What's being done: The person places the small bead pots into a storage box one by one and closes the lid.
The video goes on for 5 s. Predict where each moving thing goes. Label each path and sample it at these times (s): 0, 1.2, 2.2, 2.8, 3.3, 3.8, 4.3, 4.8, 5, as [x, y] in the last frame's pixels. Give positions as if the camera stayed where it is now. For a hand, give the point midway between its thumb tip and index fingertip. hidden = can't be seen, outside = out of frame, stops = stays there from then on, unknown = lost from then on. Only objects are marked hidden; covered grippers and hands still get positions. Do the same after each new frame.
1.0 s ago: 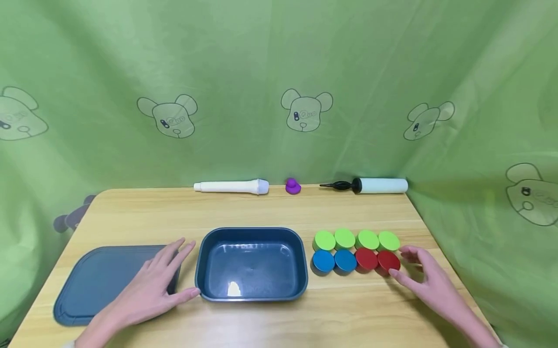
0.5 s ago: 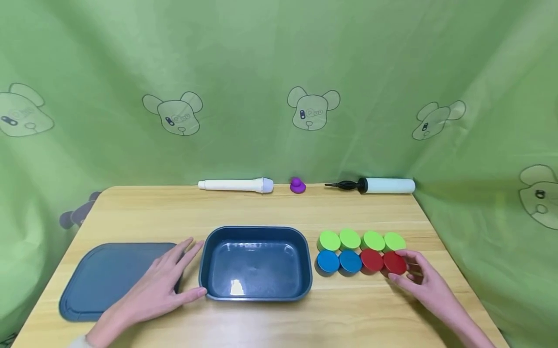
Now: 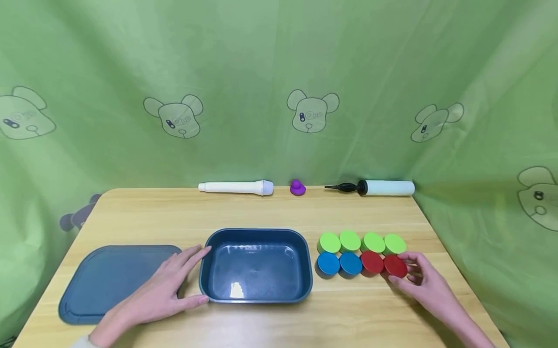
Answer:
red bead pot: [395, 267] [401, 259] [326, 244] [291, 245] [267, 252] [246, 251] [234, 248] [223, 249] [223, 249]
right hand: [404, 265] [414, 256] [340, 240] [305, 243] [279, 247] [260, 247] [252, 245] stops

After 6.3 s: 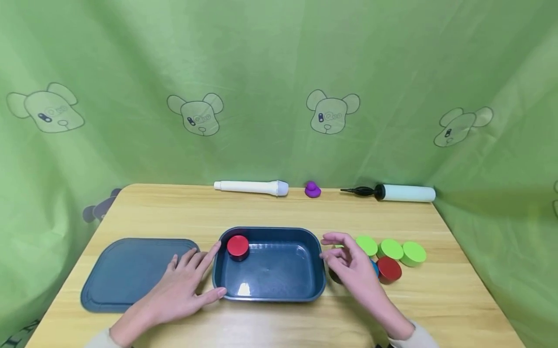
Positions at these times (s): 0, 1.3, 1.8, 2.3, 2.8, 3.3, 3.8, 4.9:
red bead pot: [389, 270] [389, 270] [389, 269] [390, 271] [398, 271] [391, 260] [365, 253] [287, 247]
right hand: [336, 244] [399, 264] [399, 262] [399, 266] [409, 267] [403, 256] [377, 248] [299, 244]

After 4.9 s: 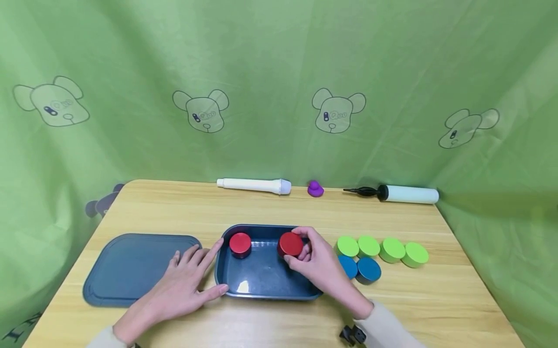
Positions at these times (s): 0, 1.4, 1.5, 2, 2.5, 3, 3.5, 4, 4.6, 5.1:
red bead pot: [290, 246] [266, 246] stops
right hand: [302, 243] [282, 246] [283, 247] [283, 245] [291, 244] [306, 240] [338, 245] [366, 255] [380, 267] [378, 267]

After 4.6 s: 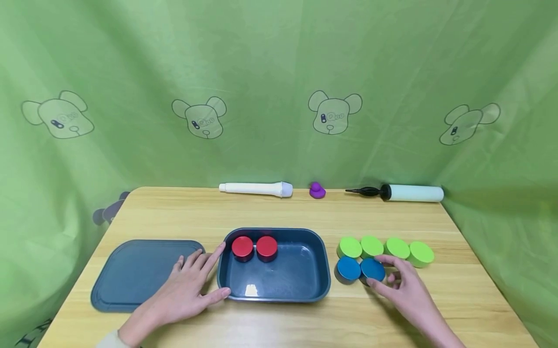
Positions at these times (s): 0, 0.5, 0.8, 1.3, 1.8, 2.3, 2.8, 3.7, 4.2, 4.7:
blue bead pot: [372, 272] [372, 271] [374, 274] [376, 263] [354, 256] [322, 248] [301, 243] [287, 249] stops
right hand: [383, 267] [381, 268] [385, 270] [388, 259] [365, 251] [334, 245] [312, 240] [301, 249] [299, 249] [306, 249]

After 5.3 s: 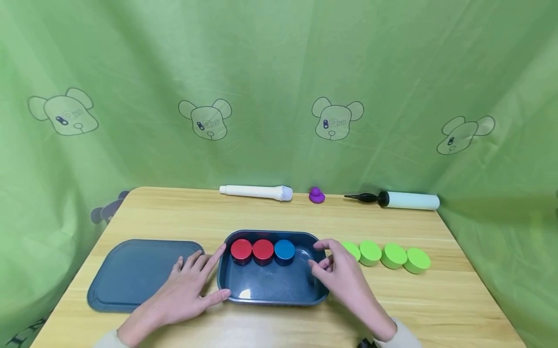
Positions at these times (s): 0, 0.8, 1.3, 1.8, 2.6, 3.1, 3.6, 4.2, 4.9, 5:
blue bead pot: [347, 274] [347, 274] [347, 274] [345, 278] [348, 271] [340, 255] [323, 246] [307, 255] stops
right hand: [325, 253] [360, 270] [356, 271] [355, 275] [360, 270] [352, 252] [333, 245] [320, 251] [319, 255] [319, 255]

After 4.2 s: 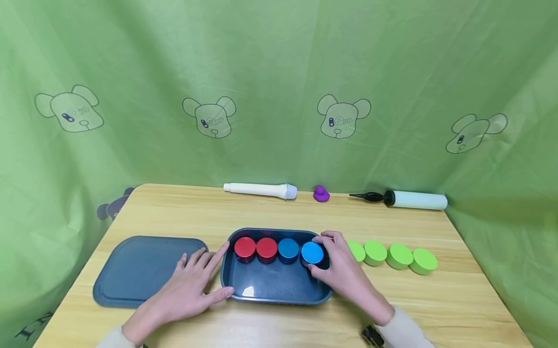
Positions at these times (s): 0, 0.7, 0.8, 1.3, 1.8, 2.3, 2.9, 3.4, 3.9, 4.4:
lime green bead pot: [424, 261] [424, 261] [424, 261] [424, 261] [424, 261] [424, 261] [424, 261] [424, 262] [435, 247] [393, 245]
right hand: [325, 251] [323, 254] [323, 255] [330, 251] [368, 246] [411, 251] [433, 251] [433, 254] [445, 244] [405, 240]

